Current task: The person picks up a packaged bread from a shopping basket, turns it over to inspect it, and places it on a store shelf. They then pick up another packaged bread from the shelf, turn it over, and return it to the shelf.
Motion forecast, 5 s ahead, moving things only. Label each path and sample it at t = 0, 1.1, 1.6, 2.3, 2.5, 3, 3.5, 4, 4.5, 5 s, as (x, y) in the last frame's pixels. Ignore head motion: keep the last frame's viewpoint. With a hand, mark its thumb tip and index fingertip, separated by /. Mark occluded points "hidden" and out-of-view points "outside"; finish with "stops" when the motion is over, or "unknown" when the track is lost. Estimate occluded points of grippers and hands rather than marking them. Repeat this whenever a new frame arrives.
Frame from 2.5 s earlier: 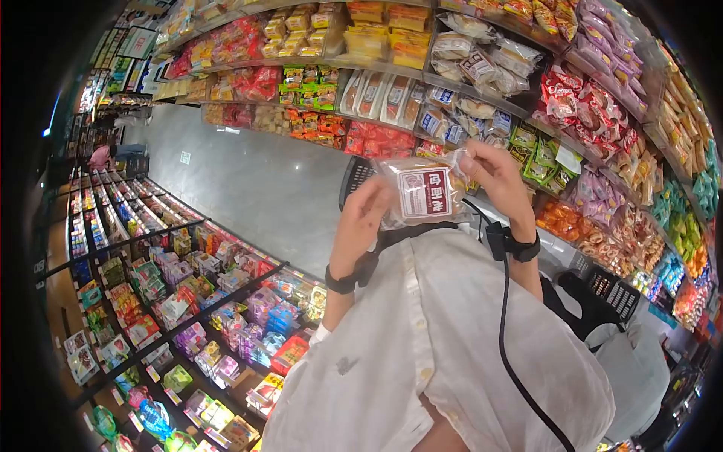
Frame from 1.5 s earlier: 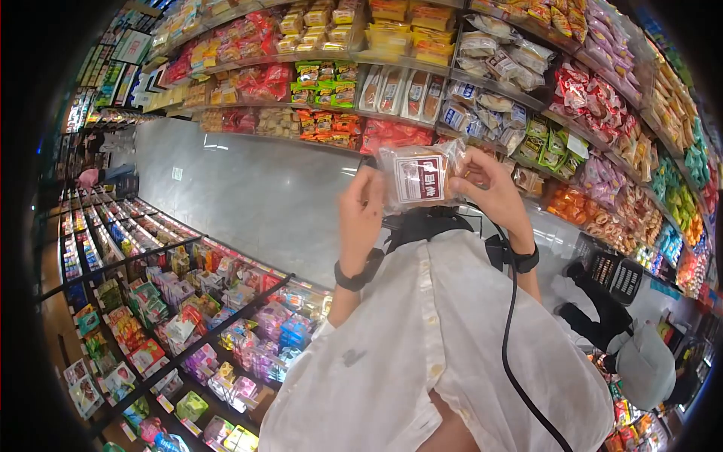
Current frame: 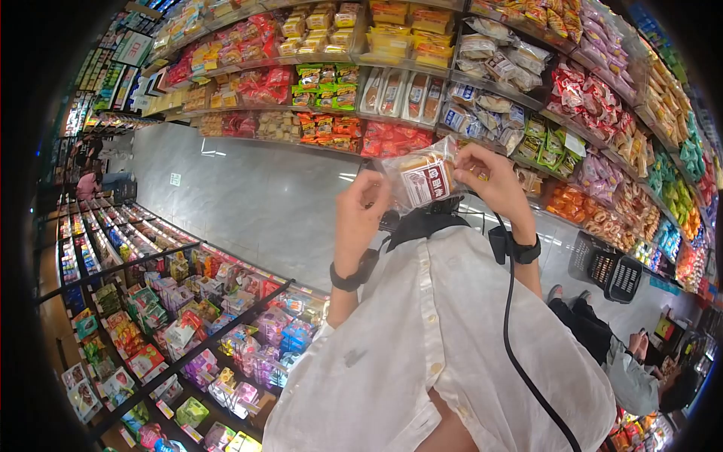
packaged bread with dark red label: (421, 180) (414, 168) (423, 175) (426, 166) (424, 169) (425, 172) (417, 172) (422, 171) (464, 138) (533, 77)
left hand: (386, 185)/(386, 185) (385, 173)/(385, 173) (389, 172)/(386, 164) (393, 183)/(391, 167) (389, 178)/(385, 170) (390, 170)/(388, 176) (382, 170)/(380, 170) (391, 171)/(382, 154) (417, 174)/(415, 157) (429, 169)/(430, 159)
right hand: (457, 173)/(458, 165) (447, 168)/(448, 154) (465, 180)/(466, 161) (465, 171)/(462, 155) (461, 169)/(461, 161) (468, 158)/(469, 160) (456, 176)/(457, 164) (463, 171)/(463, 157) (501, 147)/(496, 137) (554, 88)/(555, 85)

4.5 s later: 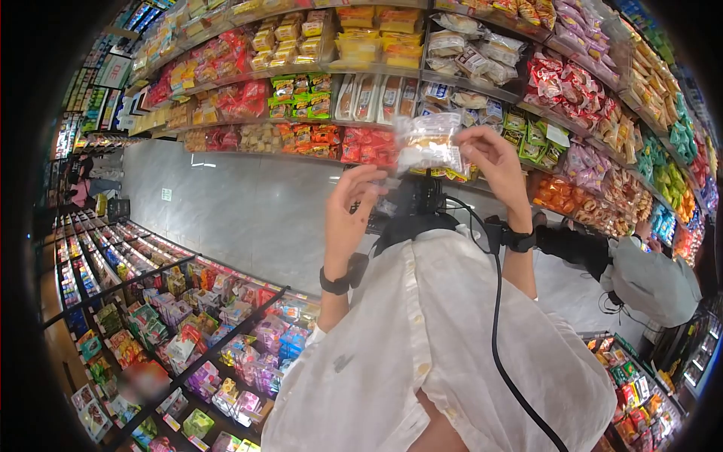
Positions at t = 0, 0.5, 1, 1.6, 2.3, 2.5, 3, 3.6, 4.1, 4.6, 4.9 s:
packaged bread with dark red label: (429, 142) (506, 70) (451, 114) (481, 120) (464, 121) stops
left hand: (378, 187)/(376, 169) (390, 180)/(392, 169) (404, 190)/(404, 180) (447, 167)/(447, 157) (455, 167)/(455, 158) (456, 164)/(455, 156) (427, 164)/(430, 156) (354, 190)/(359, 184) (342, 234)/(345, 233) (360, 248)/(364, 246) (370, 235)/(374, 237)
right hand: (465, 150)/(460, 140) (524, 81)/(525, 77) (471, 114)/(469, 110) (498, 124)/(496, 121) (470, 134)/(477, 133) (471, 134)/(477, 137) (476, 144)/(474, 149) (460, 191)/(458, 197) (418, 212)/(421, 217) (386, 210)/(388, 213) (378, 209)/(379, 208)

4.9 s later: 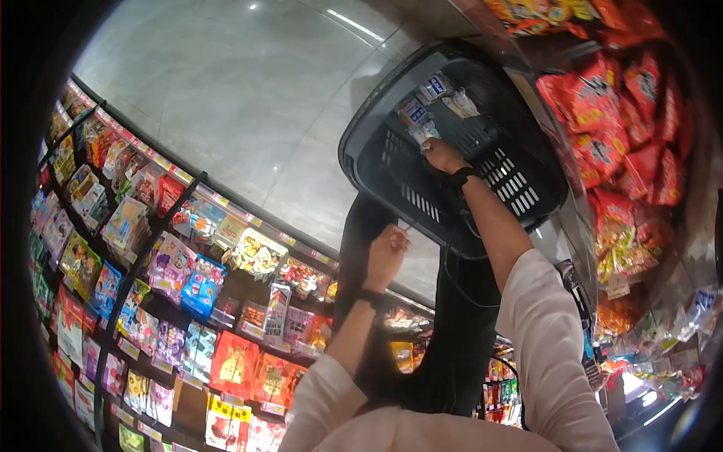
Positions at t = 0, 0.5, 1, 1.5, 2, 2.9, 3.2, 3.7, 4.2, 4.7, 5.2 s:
packaged bread with blue label: (424, 131) (413, 118) (422, 167) (472, 450) hidden hidden hidden hidden hidden hidden hidden
left hand: (400, 232)/(405, 238) (400, 233)/(396, 222) (367, 258)/(362, 231) outside unknown
right hand: (425, 151)/(424, 145) (399, 131)/(397, 117) (429, 210)/(427, 196) outside unknown

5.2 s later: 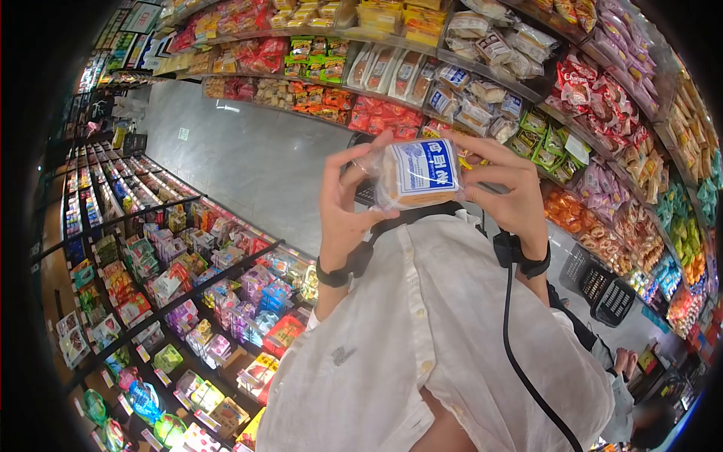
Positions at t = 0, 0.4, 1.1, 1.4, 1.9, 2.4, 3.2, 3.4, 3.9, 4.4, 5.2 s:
packaged bread with blue label: (420, 172) (415, 172) (412, 171) (413, 168) (421, 171) (425, 175) (422, 169) (426, 166) (429, 165) (410, 157) (380, 174)
left hand: (408, 219)/(367, 145) (402, 220)/(352, 158) (397, 217)/(367, 151) (397, 214)/(366, 144) (401, 217)/(376, 142) (391, 239)/(382, 143) (382, 193)/(385, 134) (384, 179)/(403, 129) (389, 175)/(406, 125) (375, 162)/(372, 107) (345, 188)/(358, 139)
right hand: (464, 194)/(464, 186) (457, 199)/(462, 189) (451, 204)/(459, 188) (451, 201)/(459, 173) (454, 196)/(460, 134) (457, 200)/(466, 144) (457, 195)/(466, 142) (459, 192)/(467, 140) (458, 190)/(466, 137) (442, 182)/(450, 136) (419, 190)/(412, 149)

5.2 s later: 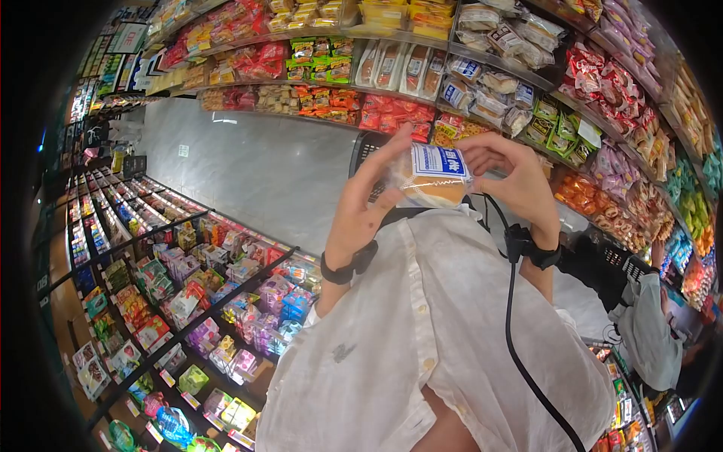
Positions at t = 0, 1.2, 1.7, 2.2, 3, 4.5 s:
packaged bread with blue label: (433, 174) (445, 171) (463, 170) (468, 167) (462, 160) (465, 151)
left hand: (405, 191)/(408, 138) (422, 173)/(430, 159) (442, 179)/(440, 159) (448, 172)/(432, 131) (438, 165)/(416, 139) (429, 159)/(418, 147)
right hand: (468, 188)/(459, 146) (490, 158)/(487, 162) (507, 156)/(504, 154) (514, 160)/(513, 156) (502, 167)/(507, 159) (506, 149)/(512, 144)

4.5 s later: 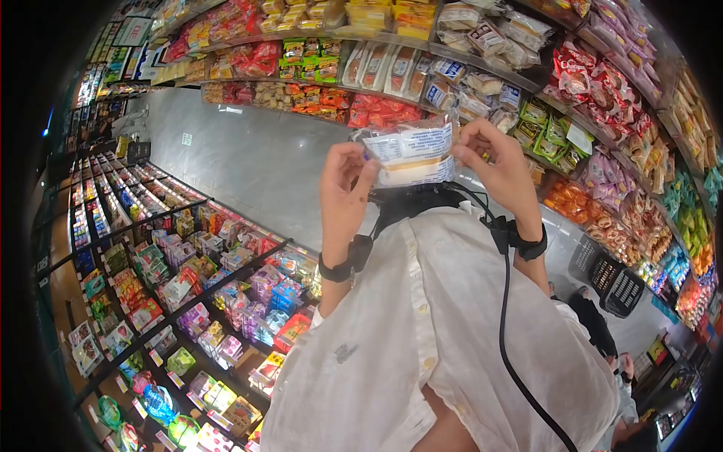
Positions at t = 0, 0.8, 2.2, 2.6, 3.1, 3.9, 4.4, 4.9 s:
packaged bread with blue label: (411, 155) (423, 154) (426, 145) (433, 143) (421, 136) (434, 122) (527, 40) (536, 26)
left hand: (376, 163)/(365, 151) (381, 164)/(360, 143) (392, 161)/(385, 141) (394, 155)/(390, 134) (379, 149)/(382, 128) (357, 148)/(360, 143) (361, 139)/(364, 134) (391, 153)/(393, 149)
right hand: (456, 152)/(464, 147) (470, 144)/(474, 141) (471, 150)/(477, 137) (479, 152)/(485, 140) (470, 159)/(467, 125) (473, 123)/(475, 129) (550, 64)/(546, 64) (538, 37)/(535, 38)

